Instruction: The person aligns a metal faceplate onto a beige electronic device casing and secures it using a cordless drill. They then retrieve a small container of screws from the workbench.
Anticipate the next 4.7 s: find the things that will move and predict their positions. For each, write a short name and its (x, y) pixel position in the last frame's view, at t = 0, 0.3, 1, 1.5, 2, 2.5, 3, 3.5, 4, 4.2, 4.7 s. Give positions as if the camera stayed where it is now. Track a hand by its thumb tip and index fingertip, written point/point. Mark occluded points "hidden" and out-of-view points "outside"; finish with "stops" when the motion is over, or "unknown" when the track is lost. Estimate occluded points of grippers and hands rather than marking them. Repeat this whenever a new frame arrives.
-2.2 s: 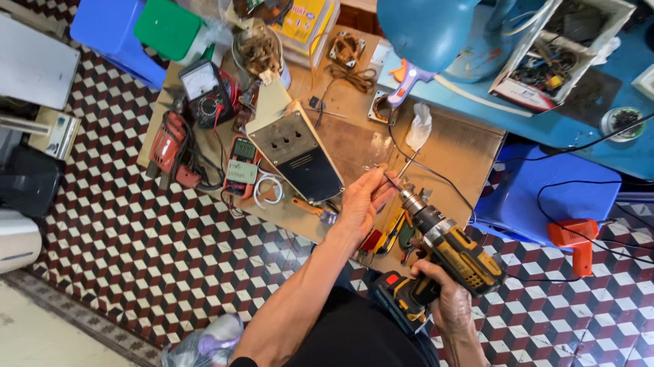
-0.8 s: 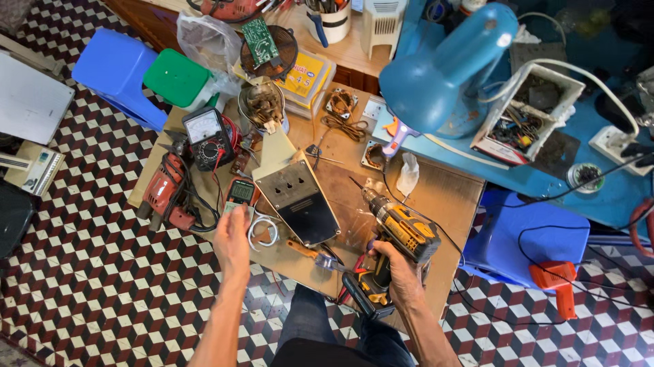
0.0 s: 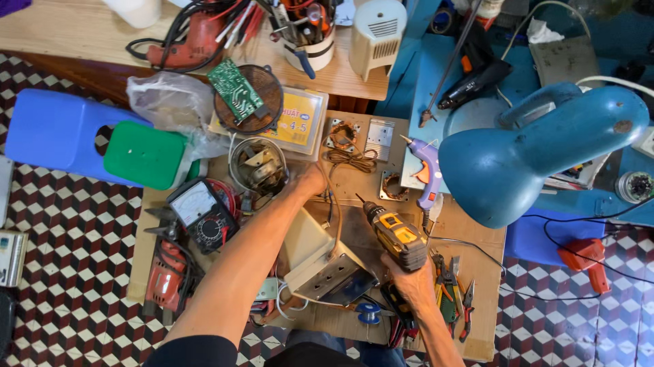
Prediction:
yellow and black cordless drill: (396, 241) (399, 244) (381, 251) (381, 256) (382, 256) (390, 256) (397, 263) (394, 268) (398, 279) (402, 281) (404, 285)
left hand: (324, 173)/(323, 175) (328, 168)/(324, 171) (323, 168)/(329, 170) (322, 168)/(327, 169) (320, 165)/(332, 160) (323, 165)/(323, 167) (301, 176)/(300, 180) (296, 170)/(294, 172) (299, 178)/(299, 178) (300, 180)/(300, 178) (298, 185)/(295, 178)
right hand: (384, 256)/(394, 243) (383, 258)/(395, 245) (370, 267)/(383, 241) (369, 275)/(383, 246) (370, 275)/(379, 255) (378, 274)/(383, 261) (381, 277)/(389, 263) (377, 286)/(389, 271) (383, 296)/(391, 286) (385, 297)/(393, 285) (389, 308)/(391, 294)

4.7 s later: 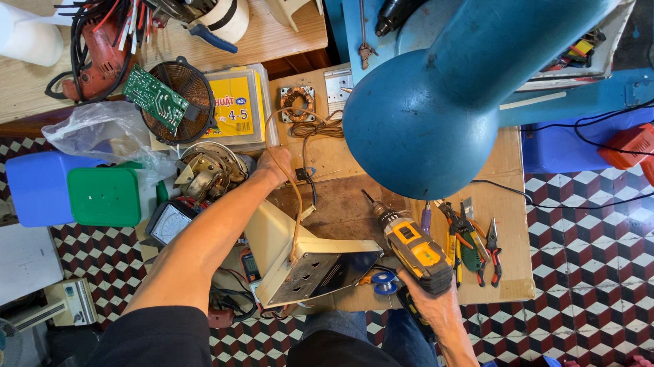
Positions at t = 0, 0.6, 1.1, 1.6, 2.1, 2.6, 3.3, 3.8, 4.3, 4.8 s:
yellow and black cordless drill: (415, 253) (436, 270) (493, 304) (513, 323) (513, 331) (479, 317) (469, 308) (468, 308) (471, 305) (472, 298)
beige fan casing with metal faceplate: (298, 256) (298, 256) (298, 256) (298, 256) (298, 256) (298, 256) (298, 256) (298, 256) (332, 240) (337, 248)
left hand: (287, 174)/(283, 166) (293, 181)/(295, 178) (271, 254)/(268, 246) (369, 265)/(370, 259) (378, 273)/(378, 267) (382, 245)/(382, 238) (380, 241)/(382, 232) (360, 271)/(357, 270) (348, 266)/(341, 274) (348, 268)/(343, 274)
right hand: (403, 280)/(402, 266) (419, 291)/(424, 275) (474, 323)/(472, 306) (493, 344)/(485, 328) (495, 354)/(488, 338) (463, 330)/(458, 319) (449, 320)/(445, 314) (449, 321)/(446, 312) (452, 319)/(446, 308) (453, 305)/(450, 296)

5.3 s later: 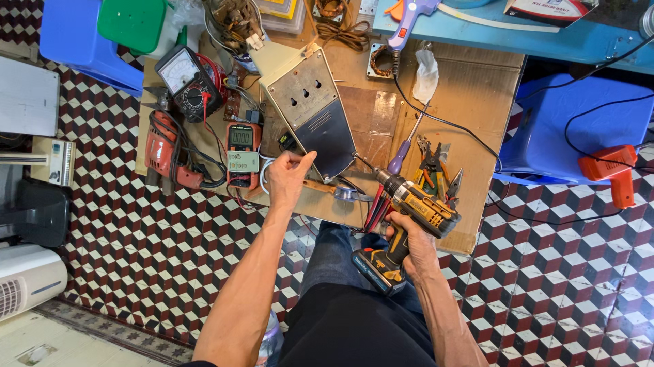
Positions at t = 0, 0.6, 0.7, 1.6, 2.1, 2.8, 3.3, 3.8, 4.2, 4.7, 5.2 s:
yellow and black cordless drill: (413, 214) (410, 212) (424, 214) (418, 252) (405, 264) (391, 262) (389, 258) (386, 257) (384, 255) (382, 250) (379, 250)
left hand: (314, 155)/(306, 165) (313, 156)/(304, 166) (312, 159)/(304, 166) (324, 183)/(334, 187) (337, 185)/(343, 192) (337, 189)/(345, 183) (336, 189)/(344, 183) (335, 185)/(343, 181) (326, 160)/(307, 146) (326, 159)/(315, 154) (328, 161)/(317, 160)
right hand: (394, 214)/(394, 210) (393, 226)/(398, 213) (406, 232)/(411, 220) (396, 268)/(396, 254) (383, 279)/(386, 268) (368, 267)/(373, 249) (365, 267)/(370, 249) (363, 264)/(367, 248) (360, 262)/(363, 247) (358, 255)/(361, 247) (355, 260)/(360, 249)

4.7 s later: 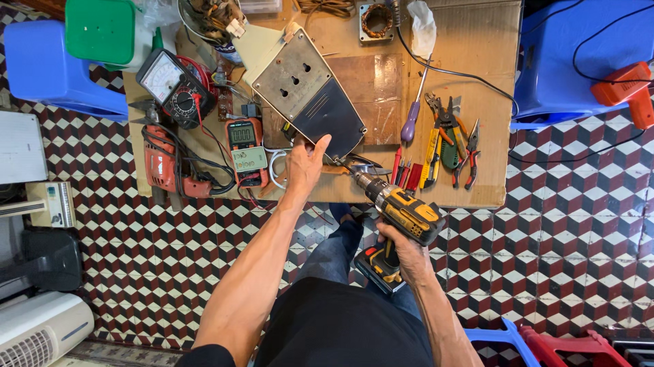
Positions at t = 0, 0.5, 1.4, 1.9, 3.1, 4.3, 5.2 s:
yellow and black cordless drill: (403, 218) (398, 219) (400, 216) (494, 200) (523, 173) (490, 148) (451, 135)
left hand: (328, 138)/(315, 136) (330, 140)/(318, 142) (327, 143)/(316, 141) (323, 145)/(314, 146) (422, 105)/(414, 106) (349, 84)/(358, 82) (331, 80)/(338, 78)
right hand: (379, 228)/(380, 219) (377, 234)/(379, 222) (399, 231)/(403, 187) (471, 209)/(472, 203) (495, 183)/(497, 178) (459, 168)/(457, 155) (426, 158)/(426, 147)

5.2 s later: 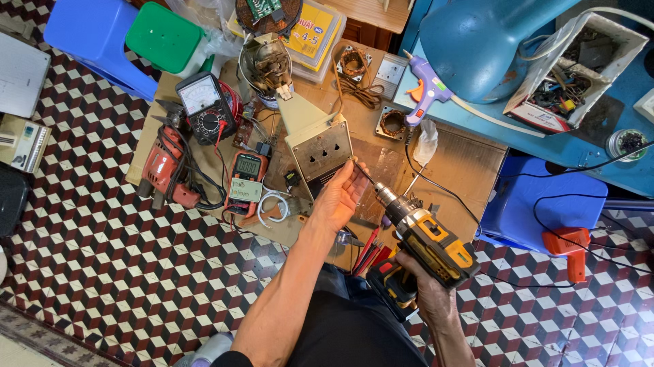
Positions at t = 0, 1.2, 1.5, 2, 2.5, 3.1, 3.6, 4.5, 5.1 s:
yellow and black cordless drill: (427, 249) (429, 253) (427, 250) (424, 243) (425, 232) (425, 229) (421, 226) (420, 227) (400, 240)
left hand: (349, 163)/(354, 163) (348, 165)/(352, 166) (348, 167)/(353, 165) (345, 166)/(350, 166) (315, 134)/(308, 121) (306, 121)/(310, 118) stops
right hand: (402, 260)/(405, 248) (406, 262)/(408, 242) (399, 262)/(403, 247) (399, 258)/(402, 247) (402, 250)/(403, 240) (401, 241)/(405, 231) (396, 240)/(397, 228) (400, 244)/(403, 233) (392, 246)/(404, 204)

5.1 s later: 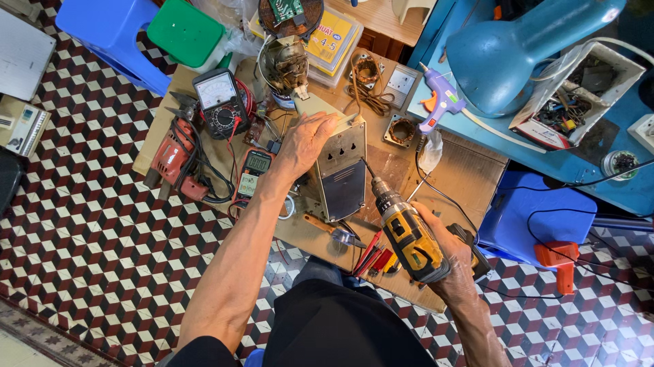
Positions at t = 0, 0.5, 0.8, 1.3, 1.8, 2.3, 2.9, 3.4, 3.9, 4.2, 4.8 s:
yellow and black cordless drill: (413, 239) (439, 229) (430, 217) (418, 211) (420, 210) (412, 208) (435, 225) (433, 228) (434, 223) stops
left hand: (331, 120)/(335, 119) (334, 121)/(337, 112) (341, 141)/(339, 112) (342, 138)/(339, 112) (342, 136)/(339, 111) (343, 136)/(341, 113) (350, 129)/(344, 111) (354, 130)/(347, 112) (354, 131)/(347, 115) (353, 131)/(347, 115) (361, 157)/(370, 143)
right hand: (404, 244)/(418, 204) (416, 244)/(421, 235) (402, 226)/(402, 216) (391, 225)/(393, 214) (389, 223)/(387, 205) (383, 218)/(393, 198) (411, 231)/(414, 223) (410, 230)/(412, 223) (411, 226)/(412, 216) stops

